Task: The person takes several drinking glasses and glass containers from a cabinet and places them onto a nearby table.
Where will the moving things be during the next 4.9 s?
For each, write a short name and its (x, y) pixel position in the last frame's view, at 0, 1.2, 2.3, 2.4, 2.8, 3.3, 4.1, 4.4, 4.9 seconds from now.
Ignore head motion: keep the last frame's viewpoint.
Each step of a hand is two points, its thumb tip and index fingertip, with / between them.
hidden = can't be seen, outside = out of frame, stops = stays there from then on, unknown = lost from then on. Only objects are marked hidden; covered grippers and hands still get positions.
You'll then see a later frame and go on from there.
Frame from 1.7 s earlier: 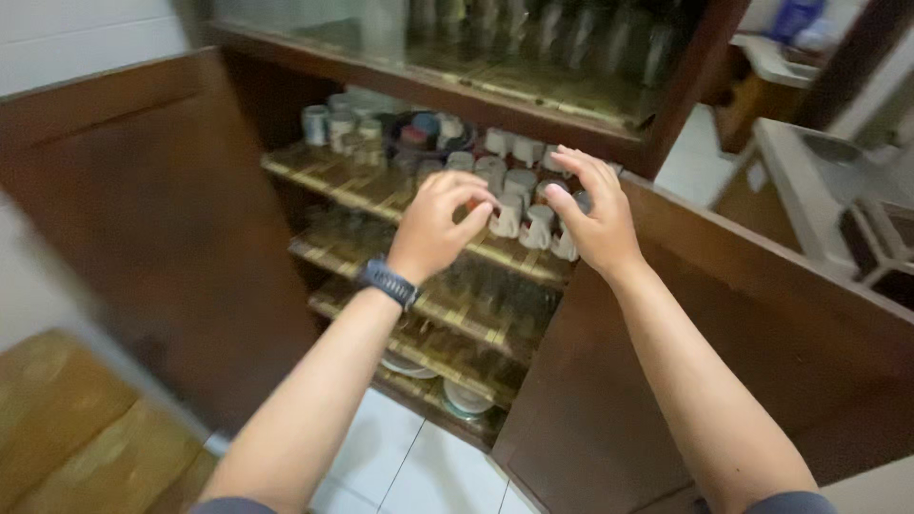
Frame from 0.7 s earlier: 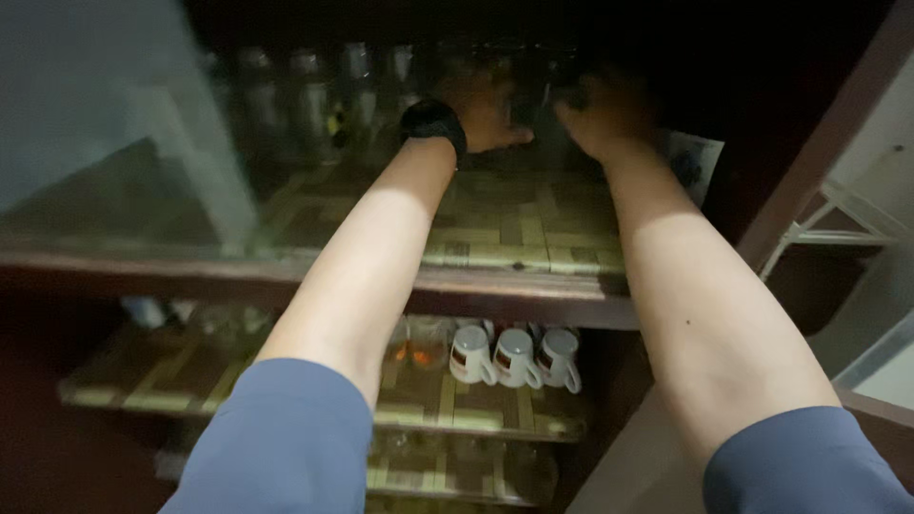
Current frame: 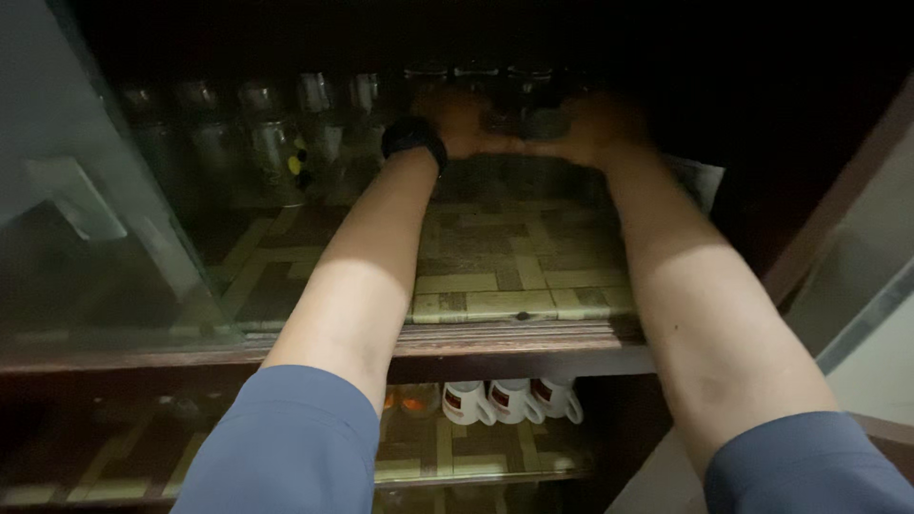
pair of clear patterned glasses: (478, 143) (659, 376) outside outside outside outside outside outside outside
frosted glass and clear glass pair: (560, 140) (826, 381) hidden hidden hidden hidden outside outside outside
left hand: (522, 154)/(486, 107) (653, 428)/(655, 327) outside outside outside outside outside outside outside
right hand: (518, 154)/(567, 107) outside/(848, 319) unknown

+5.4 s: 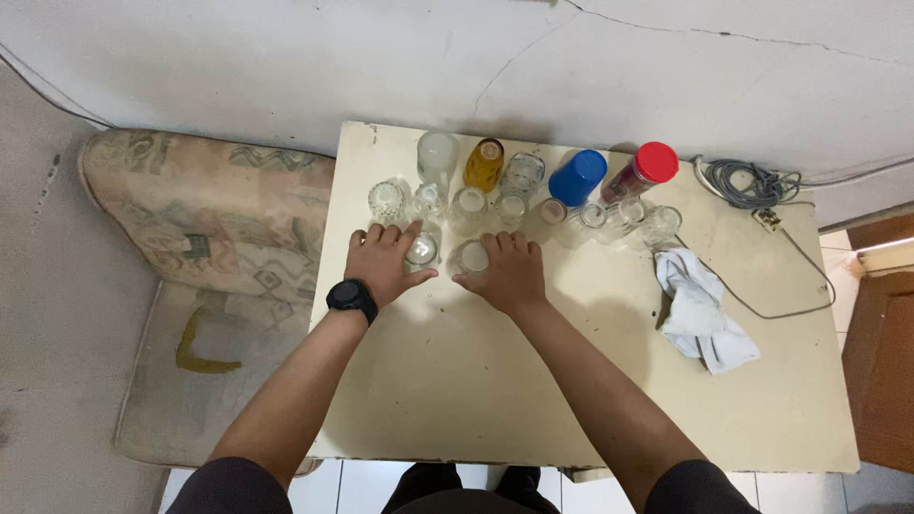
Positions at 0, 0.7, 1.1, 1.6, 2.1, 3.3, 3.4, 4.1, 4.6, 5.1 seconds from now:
pair of clear patterned glasses: (411, 251) (367, 239) stops
left hand: (435, 276)/(415, 224) (442, 282)/(413, 253) (438, 444)/(407, 428) outside unknown
right hand: (457, 282)/(488, 239) (498, 293)/(518, 257) (493, 387)/(450, 357) outside unknown

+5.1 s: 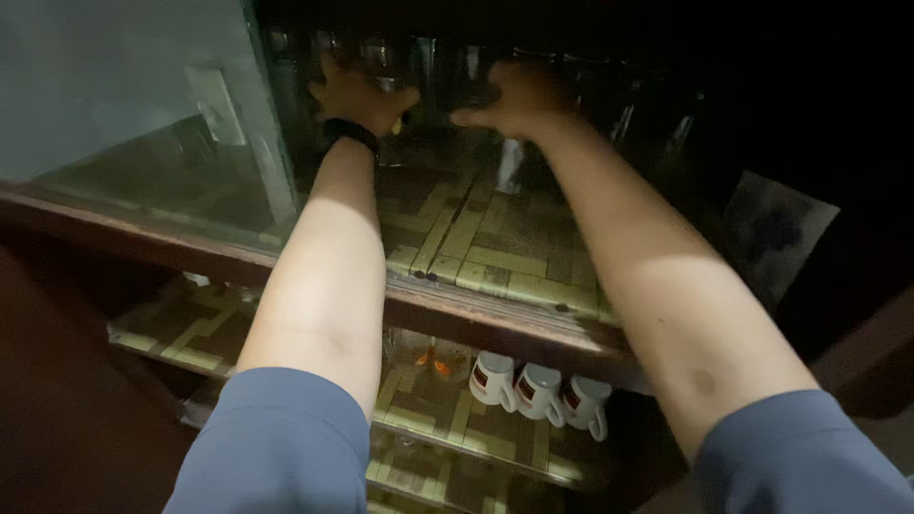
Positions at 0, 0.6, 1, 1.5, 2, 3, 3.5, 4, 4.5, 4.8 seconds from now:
pair of glasses, one with yellow and black print: (388, 121) (457, 152) (459, 164) (467, 161) (495, 189) hidden hidden hidden hidden hidden
pair of clear tumblers: (507, 140) (577, 166) (580, 170) (583, 169) (691, 188) hidden hidden hidden hidden hidden
left hand: (417, 99)/(381, 120) (507, 125)/(467, 81) (512, 142)/(468, 46) (519, 140)/(481, 103) (567, 174)/(530, 75) unknown
right hand: (455, 123)/(489, 84) (531, 150)/(569, 96) (535, 157)/(576, 93) (533, 161)/(582, 97) (651, 174)/(771, 94) unknown

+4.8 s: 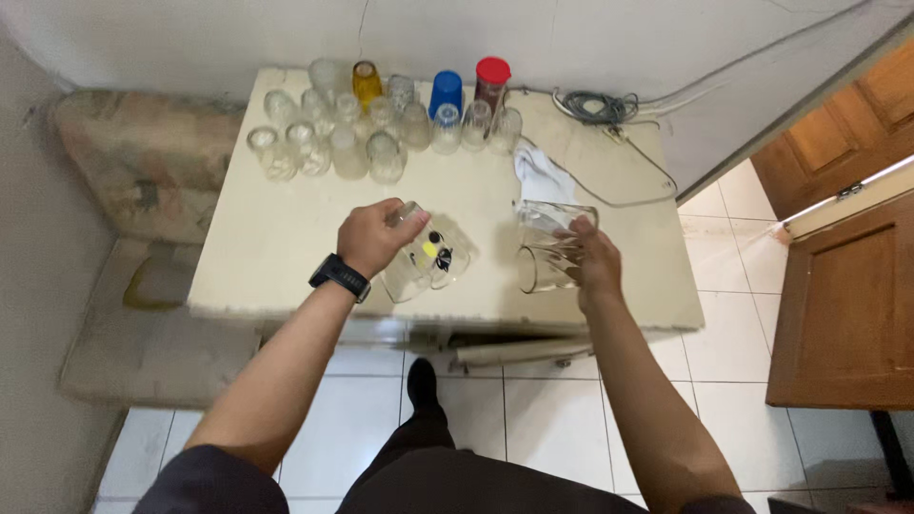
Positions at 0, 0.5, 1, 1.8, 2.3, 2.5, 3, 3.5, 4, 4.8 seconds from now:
pair of glasses, one with yellow and black print: (426, 254) (454, 156) (451, 147) (449, 141) (451, 135) (446, 129) (464, 133) hidden hidden hidden
pair of clear tumblers: (554, 246) (541, 206) (524, 150) (497, 141) (499, 135) (497, 126) (515, 133) hidden hidden hidden
white cloth: (544, 180) (555, 217) (554, 211) (554, 211) (554, 211) (554, 211) (554, 211) hidden hidden hidden
left hand: (425, 215)/(409, 229) (472, 163)/(445, 160) (466, 169)/(446, 148) (465, 168)/(445, 147) (469, 169)/(448, 132) (461, 163)/(442, 132) (343, 272)/(323, 268) outside unknown
right hand: (581, 219)/(571, 225) (556, 178)/(553, 199) (518, 175)/(528, 150) (483, 178)/(490, 142) (486, 175)/(489, 129) (481, 160)/(491, 117) (370, 219)/(354, 207) outside unknown

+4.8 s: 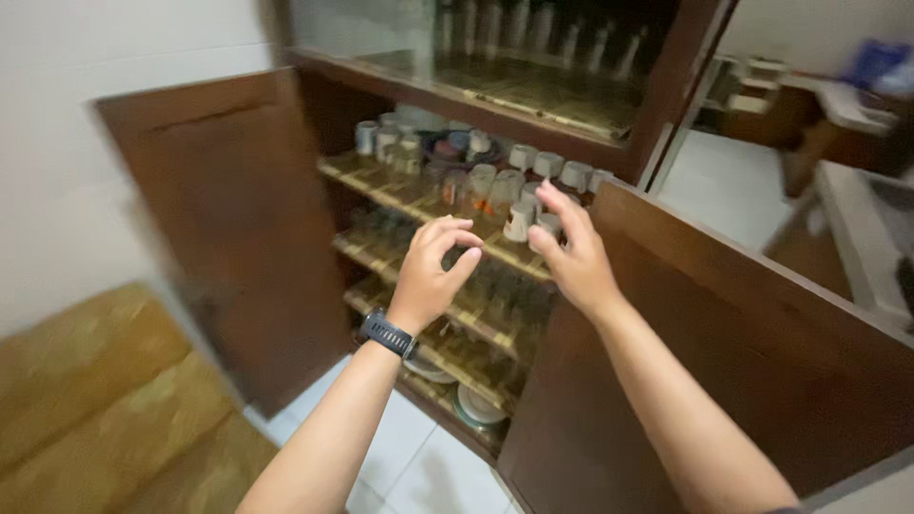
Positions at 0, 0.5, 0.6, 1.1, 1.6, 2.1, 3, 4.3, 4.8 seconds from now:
pair of tall flared glasses: hidden (592, 64) (592, 64) (592, 64) (590, 72) (593, 55) (525, 30) outside outside
pair of tall flared glasses: hidden (666, 85) (666, 85) (666, 85) (649, 100) (653, 78) (611, 49) outside hidden
left hand: (474, 255)/(473, 247) (526, 100)/(525, 100) (537, 88)/(536, 87) (587, 52)/(594, 19) (603, 67)/(610, 55) (597, 56)/(589, 39) (527, 31)/outside (825, 376)/(890, 480) outside
right hand: (534, 235)/(542, 194) (543, 100)/(563, 78) (566, 74)/(587, 62) (615, 62)/(657, 35) (605, 68)/(662, 50) (604, 56)/(648, 50) (551, 32)/(587, 10) unknown

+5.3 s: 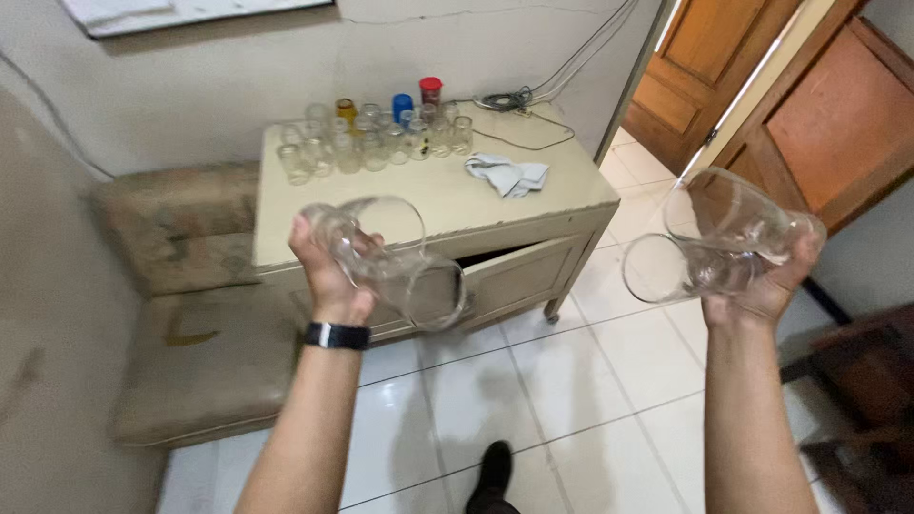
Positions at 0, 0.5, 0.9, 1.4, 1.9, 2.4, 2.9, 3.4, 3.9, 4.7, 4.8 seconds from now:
pair of tall flared glasses: (388, 260) (415, 109) (477, 31) (490, 75) (481, 94) (480, 92) (477, 88) hidden hidden hidden hidden
pair of tall flared glasses: (710, 240) (624, 99) (579, 74) (528, 82) (518, 88) (515, 91) (516, 82) hidden hidden hidden hidden
left hand: (288, 216)/(341, 216) (357, 78)/(375, 82) (469, 6)/(458, 7) (504, 84)/(491, 63) (497, 102)/(480, 86) (496, 99)/(478, 84) (492, 97)/(472, 68) (438, 95)/(421, 76) (287, 337)/(244, 340) unknown
right hand: (811, 239)/(770, 215) (647, 73)/(651, 77) (573, 66)/(593, 57) (518, 93)/(531, 76) (508, 101)/(519, 85) (509, 107)/(517, 83) (509, 86)/(517, 62) (433, 93)/(423, 76) (290, 313)/(239, 299) unknown

